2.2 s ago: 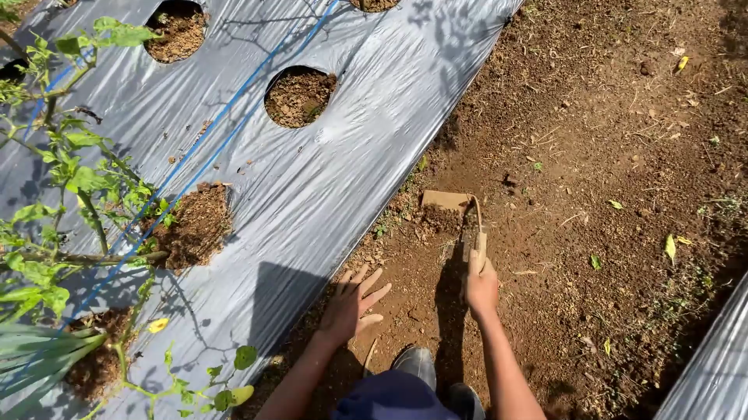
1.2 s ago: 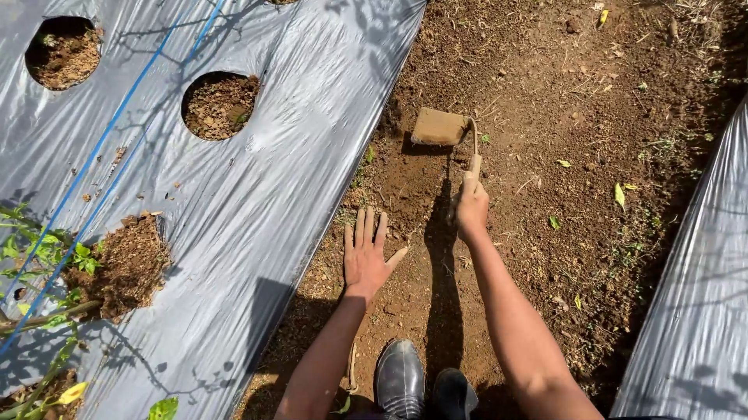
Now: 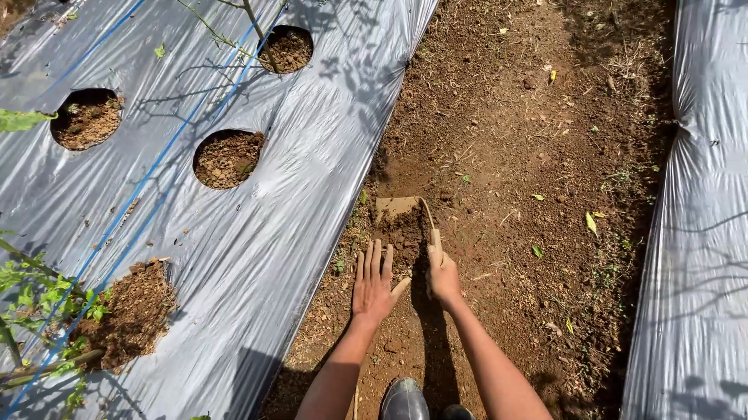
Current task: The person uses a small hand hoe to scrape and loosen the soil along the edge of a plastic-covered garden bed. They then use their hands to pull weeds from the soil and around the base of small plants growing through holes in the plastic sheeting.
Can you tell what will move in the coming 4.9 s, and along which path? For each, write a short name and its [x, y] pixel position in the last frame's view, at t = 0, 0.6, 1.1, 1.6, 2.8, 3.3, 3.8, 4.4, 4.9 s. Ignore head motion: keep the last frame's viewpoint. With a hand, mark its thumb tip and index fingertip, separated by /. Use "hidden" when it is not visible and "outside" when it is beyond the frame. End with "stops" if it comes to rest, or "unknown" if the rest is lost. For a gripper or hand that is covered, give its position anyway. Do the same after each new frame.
small hand hoe with wooden handle: [418, 212] [424, 177] [438, 189] [412, 240] [420, 205] [469, 168] [438, 245] [490, 176] [474, 213]
left hand: [409, 281]/[391, 246] [410, 278]/[393, 244] [413, 279]/[394, 247] [402, 285]/[384, 257] [394, 293]/[367, 266] [401, 297]/[377, 268] [404, 296]/[378, 265] [419, 291]/[399, 257] [422, 289]/[398, 254]
right hand: [430, 252]/[427, 264] [430, 202]/[425, 215] [447, 224]/[441, 243] [436, 275]/[436, 290] [428, 237]/[423, 254] [474, 191]/[468, 205] [429, 285]/[423, 295] [480, 198]/[486, 198] [463, 248]/[456, 260]

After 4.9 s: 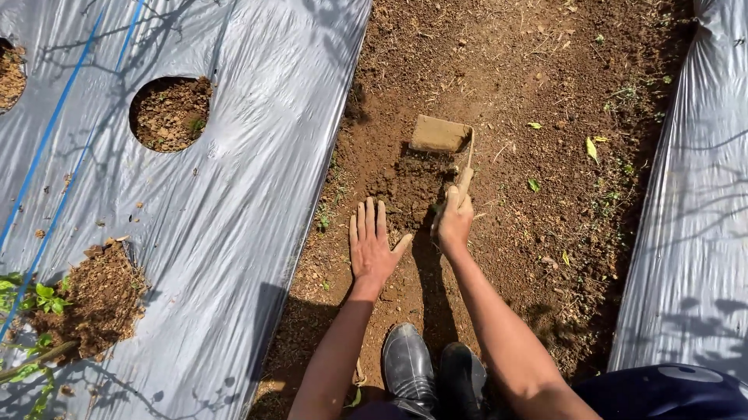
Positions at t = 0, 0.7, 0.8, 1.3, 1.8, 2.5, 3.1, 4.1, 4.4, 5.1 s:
small hand hoe with wooden handle: [462, 148] [444, 204] [466, 167] [495, 153] [573, 112] [472, 180] [438, 134] [405, 167] [380, 188] [386, 205]
left hand: [411, 236]/[382, 202] [416, 241]/[388, 199] [419, 240]/[391, 200] [426, 243]/[401, 195] [434, 243]/[413, 189] [426, 241]/[407, 192] [423, 252]/[399, 208] [401, 284]/[367, 262] [377, 267]/[345, 254] [362, 264]/[333, 250]
right hand: [452, 188]/[445, 202] [435, 245]/[429, 258] [456, 207]/[447, 219] [469, 187]/[466, 194] [553, 135]/[545, 141] [452, 222]/[447, 228] [437, 167]/[437, 178] [432, 203]/[442, 216] [389, 228]/[391, 243] [411, 248]/[421, 258]

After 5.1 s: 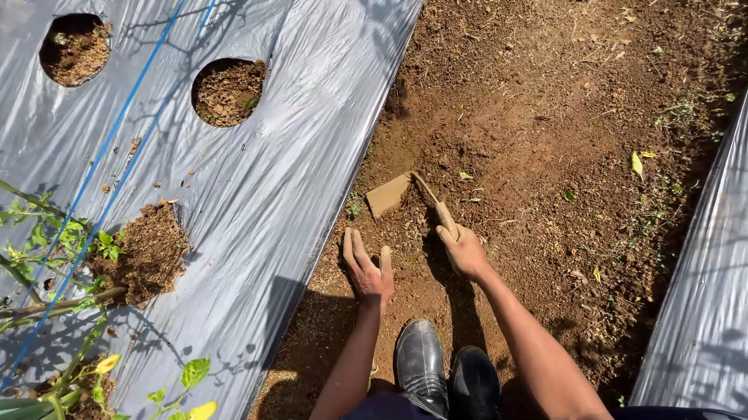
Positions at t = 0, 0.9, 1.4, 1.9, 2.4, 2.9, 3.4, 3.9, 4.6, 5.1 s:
small hand hoe with wooden handle: [414, 191] [392, 198] [484, 130] [496, 134] [528, 111] [528, 111] [528, 111] [528, 111] [526, 111] [457, 157]
left hand: [384, 246]/[358, 228] [370, 245]/[345, 230] [442, 270]/[412, 223] [441, 235]/[425, 172] [442, 201]/[423, 174] [434, 163]/[423, 156] [437, 165]/[415, 162] [450, 173]/[431, 158] [439, 181]/[439, 187] [445, 142]/[431, 166]
right hand: [435, 237]/[443, 248] [403, 244]/[401, 254] [477, 164]/[473, 175] [492, 180]/[498, 188] [459, 176]/[466, 162] [436, 178]/[437, 167] [463, 159]/[454, 167] [461, 159]/[457, 181] [529, 124]/[530, 133] [444, 212]/[451, 214]

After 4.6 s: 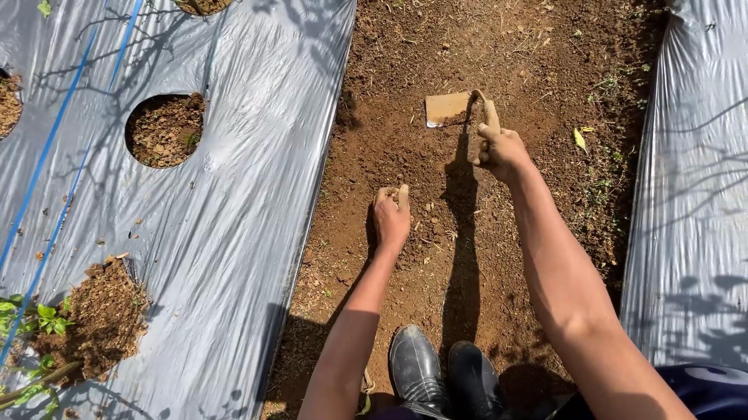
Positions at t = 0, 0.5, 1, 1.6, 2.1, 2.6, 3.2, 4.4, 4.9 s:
small hand hoe with wooden handle: [472, 112] [415, 166] [424, 157] [427, 156] [422, 164] [420, 168] [465, 112] [471, 110] [471, 110]
left hand: [402, 191]/[404, 197] [401, 153]/[392, 178] [414, 165]/[378, 169] [413, 176]/[390, 173] [390, 167]/[385, 182] [395, 173]/[381, 187] [420, 217]/[400, 188] [387, 194]/[379, 184] [383, 184]/[365, 203]
right hand: [477, 124]/[480, 132] [412, 224]/[419, 223] [428, 214]/[429, 227] [429, 217]/[430, 229] [423, 224]/[426, 236] [420, 225]/[422, 236] [462, 138]/[464, 149] [424, 171]/[414, 176] [407, 175]/[404, 171]

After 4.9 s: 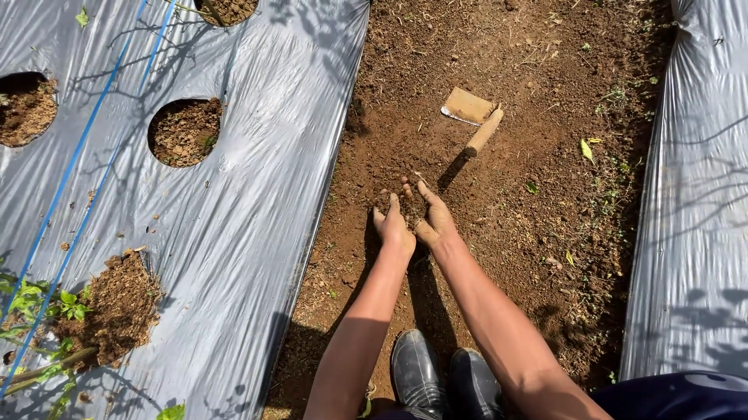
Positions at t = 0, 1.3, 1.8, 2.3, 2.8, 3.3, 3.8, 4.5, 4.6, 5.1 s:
handful of loose brown soil: [410, 205] [398, 198] [397, 221] [391, 197] [266, 134] [201, 133] [190, 134] [163, 150] [168, 145] [164, 132]
left hand: [390, 189]/[373, 207] [449, 269]/[409, 227] [398, 218]/[377, 199] [387, 192]/[376, 180] [271, 133]/[264, 124] [172, 118]/[169, 112] [161, 139]/[160, 131] [172, 168]/[154, 143] [194, 165]/[154, 134] [169, 153]/[177, 151]
right hand: [414, 181]/[411, 177] [393, 177]/[399, 158] [405, 206]/[387, 206] [400, 175]/[391, 166] [251, 105]/[243, 103] [181, 101]/[175, 113] [167, 109]/[142, 96] [176, 156]/[163, 141] [173, 141]/[167, 127] [174, 164]/[157, 133]

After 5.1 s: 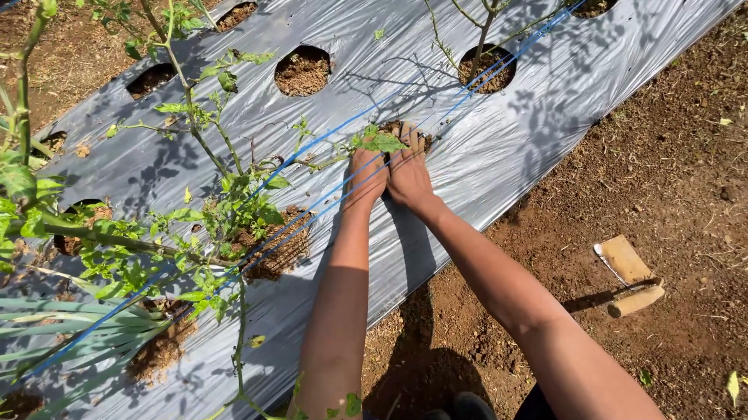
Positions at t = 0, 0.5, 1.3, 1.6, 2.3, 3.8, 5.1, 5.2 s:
left hand: [377, 153]/[382, 154] [400, 154]/[385, 149] [378, 153]/[383, 145] [392, 173]/[392, 162] [372, 161]/[372, 142] [377, 166]/[382, 159] [513, 244]/[515, 236] [510, 272]/[510, 262]
right hand: [387, 172]/[392, 143] [404, 157]/[403, 141] [405, 155]/[407, 150] [418, 147]/[417, 143] [387, 164]/[389, 156] [399, 163]/[401, 159] [531, 224]/[536, 222] [533, 260]/[537, 260]

